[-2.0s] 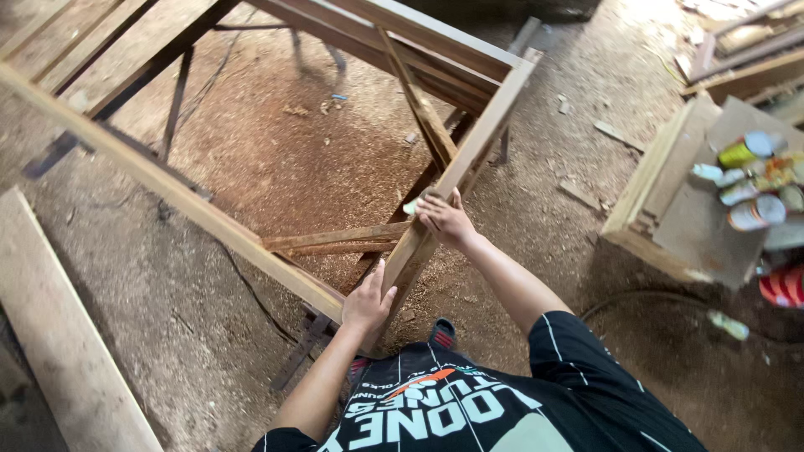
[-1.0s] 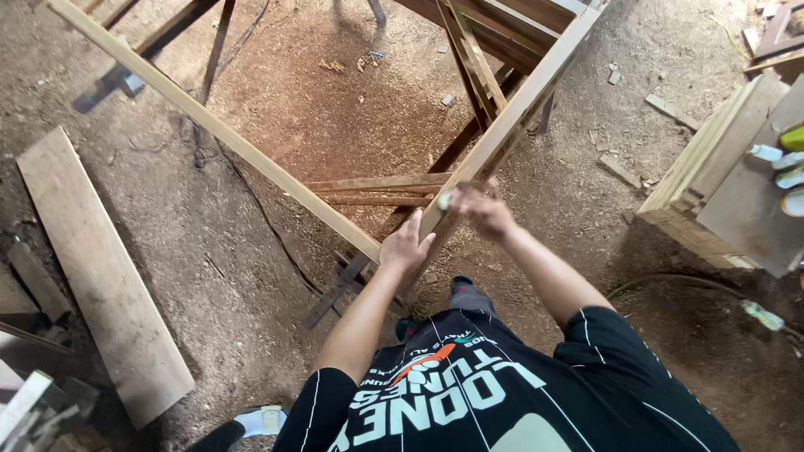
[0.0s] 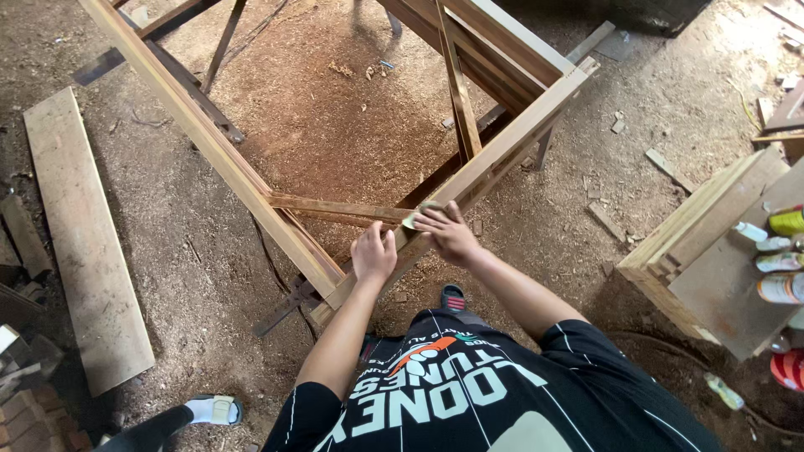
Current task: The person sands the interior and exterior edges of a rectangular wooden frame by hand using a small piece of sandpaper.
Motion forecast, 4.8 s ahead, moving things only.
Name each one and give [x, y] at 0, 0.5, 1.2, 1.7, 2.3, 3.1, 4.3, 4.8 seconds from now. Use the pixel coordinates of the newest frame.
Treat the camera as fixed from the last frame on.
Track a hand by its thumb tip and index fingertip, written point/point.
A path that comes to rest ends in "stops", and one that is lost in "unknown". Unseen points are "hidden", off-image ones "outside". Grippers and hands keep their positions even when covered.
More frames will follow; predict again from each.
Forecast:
small folded piece of sandpaper: [417, 217] [422, 210] [446, 192] [443, 202] [459, 200] [446, 186] [455, 186] [451, 190]
right hand: [425, 230]/[418, 221] [428, 224]/[415, 213] [461, 201]/[442, 199] [454, 207]/[443, 204] [461, 218]/[449, 210] [445, 209]/[436, 198] [461, 195]/[453, 195] [457, 196]/[447, 197]

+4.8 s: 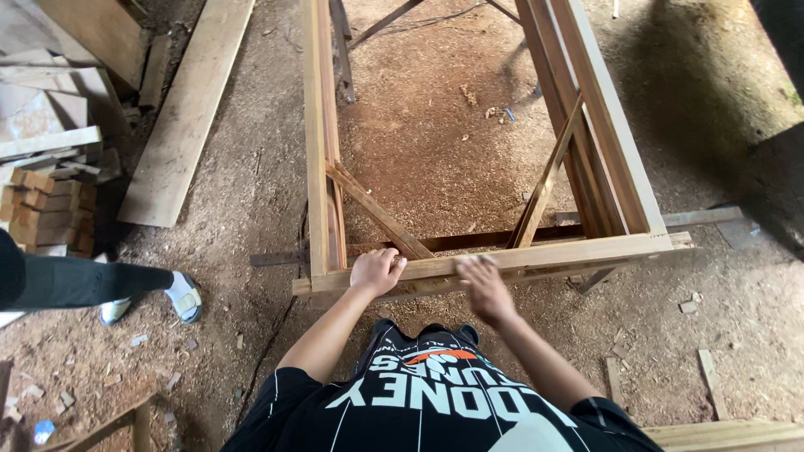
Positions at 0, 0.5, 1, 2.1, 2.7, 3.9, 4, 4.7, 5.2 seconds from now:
small folded piece of sandpaper: [470, 264] [468, 254] [479, 250] [532, 249] [522, 249] [540, 248] [522, 254] [547, 255] [556, 249]
left hand: [404, 260]/[394, 257] [437, 249]/[428, 243] [438, 248]/[429, 249] [436, 249]/[428, 254] [436, 250]/[427, 259] [437, 248]/[428, 240] [437, 250]/[421, 230] [436, 250]/[427, 254] [436, 250]/[426, 257]
right hand: [470, 273]/[462, 267] [454, 271]/[452, 255] [460, 269]/[458, 253] [513, 261]/[506, 260] [503, 256]/[499, 260] [526, 260]/[516, 259] [512, 267]/[505, 259] [542, 267]/[528, 257] [542, 264]/[534, 255]

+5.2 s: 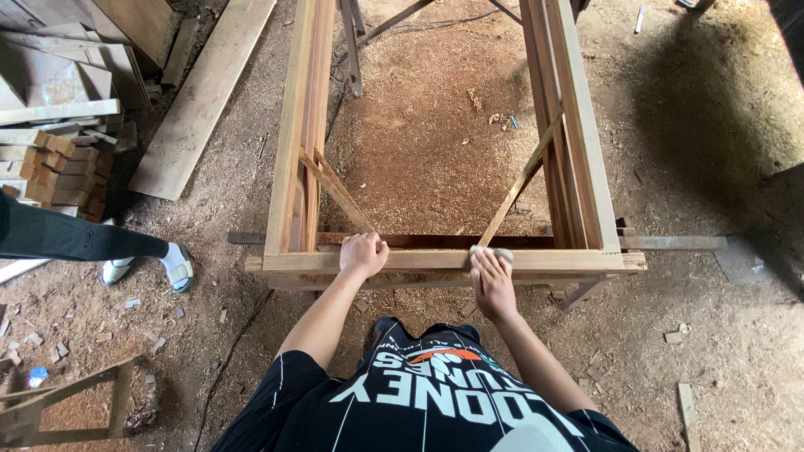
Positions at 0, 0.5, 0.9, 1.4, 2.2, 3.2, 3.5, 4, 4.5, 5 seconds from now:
small folded piece of sandpaper: [495, 254] [514, 254] [585, 253] [513, 259] [500, 258] [541, 234] [584, 248] [579, 255] [591, 262] [620, 256]
left hand: [384, 243]/[376, 249] [434, 230]/[411, 198] [451, 241]/[444, 218] [451, 244]/[441, 250] [451, 242]/[443, 250] [451, 241]/[442, 247] [456, 241]/[447, 241] [513, 237]/[506, 231] [517, 237]/[509, 234] [571, 236]/[564, 232]
right hand: [478, 267]/[475, 258] [503, 266]/[493, 264] [579, 264]/[566, 267] [495, 274]/[491, 259] [499, 266]/[490, 261] [535, 239]/[528, 236] [567, 255]/[563, 244] [573, 270]/[565, 257] [594, 277]/[584, 263] [617, 279]/[609, 262]

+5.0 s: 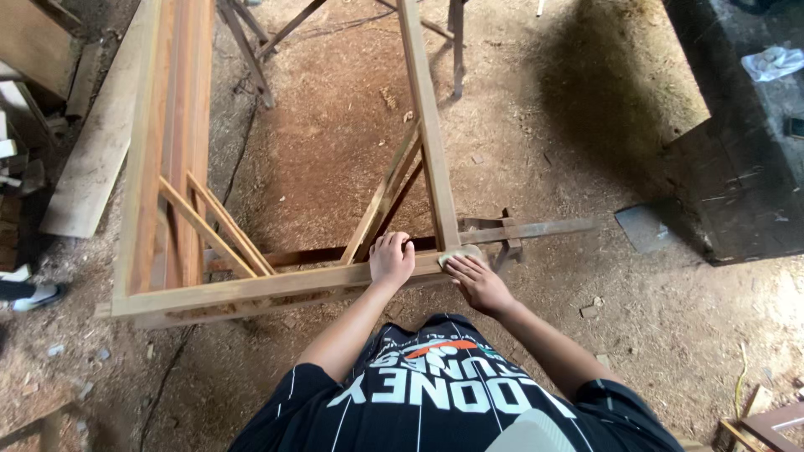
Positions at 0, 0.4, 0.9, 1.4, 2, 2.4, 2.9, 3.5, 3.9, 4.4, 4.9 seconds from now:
small folded piece of sandpaper: [457, 257] [452, 245] [452, 228] [453, 215] [446, 211] [451, 201] [459, 188] [450, 187] [460, 216] [454, 210] [454, 209]
left hand: [409, 243]/[405, 239] [411, 244]/[408, 242] [410, 246]/[407, 249] [412, 248]/[408, 251] [424, 239]/[413, 227] [428, 240]/[411, 228] [423, 238]/[408, 227] [426, 239]/[412, 228] [428, 241]/[417, 230] [429, 238]/[421, 228] [483, 236]/[448, 239]
right hand: [454, 280]/[449, 264] [447, 268]/[443, 252] [444, 246]/[442, 232] [440, 231]/[441, 217] [442, 238]/[437, 225] [447, 222]/[433, 211] [458, 205]/[444, 200] [448, 208]/[433, 201] [460, 229]/[443, 222] [471, 218]/[445, 218] [470, 226]/[452, 230]

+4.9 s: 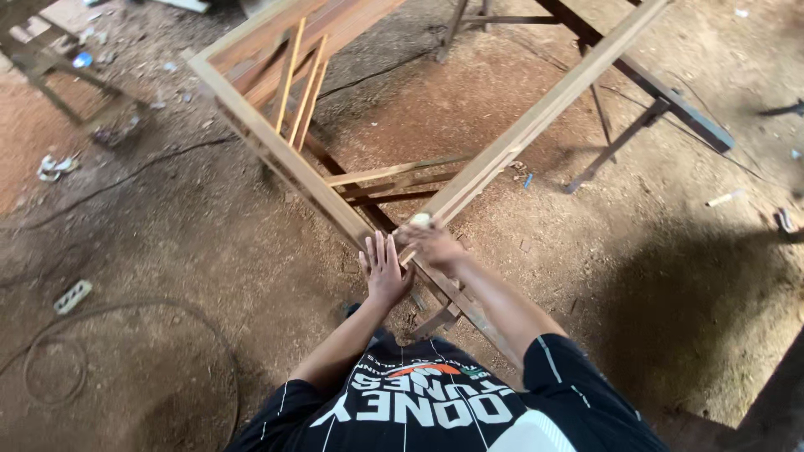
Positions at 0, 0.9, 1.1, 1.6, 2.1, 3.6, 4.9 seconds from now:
small folded piece of sandpaper: [418, 223] [417, 211] [416, 222] [428, 211] [434, 201] [441, 201] [417, 218]
left hand: [413, 261]/[387, 234] [390, 275]/[383, 247] [393, 279]/[384, 252] [397, 227]/[379, 215] [394, 230]/[379, 222] [398, 231]/[380, 224] [390, 229]/[374, 224]
right hand: [413, 245]/[402, 236] [401, 221]/[403, 232] [410, 247]/[399, 234] [427, 233]/[411, 226] [436, 224]/[423, 220] [427, 205]/[428, 222] [429, 235]/[417, 236]

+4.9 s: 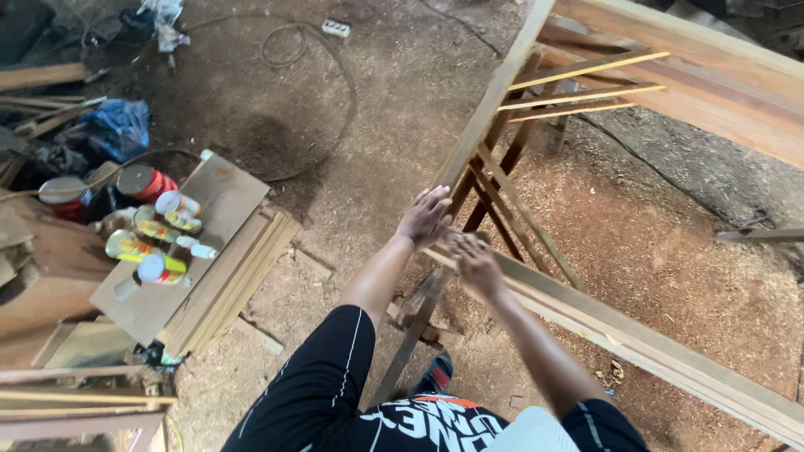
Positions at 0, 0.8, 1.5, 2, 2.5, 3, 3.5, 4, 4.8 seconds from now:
small folded piece of sandpaper: [472, 240] [474, 240] [458, 225] [500, 249] [565, 274] [573, 284] [597, 305] [597, 304] [636, 317]
left hand: [450, 216]/[451, 200] [426, 247]/[406, 223] [424, 254]/[401, 224] [440, 236]/[431, 202] [477, 225]/[474, 219] [478, 226]/[474, 221] [477, 229]/[473, 223] [523, 250]/[517, 241] [532, 255]/[521, 255]
right hand: [459, 258]/[455, 247] [457, 257]/[451, 240] [445, 243]/[439, 230] [487, 260]/[478, 247] [546, 285]/[540, 271] [557, 298]/[553, 281] [580, 327]/[571, 309] [585, 328]/[571, 316] [624, 349]/[610, 323]

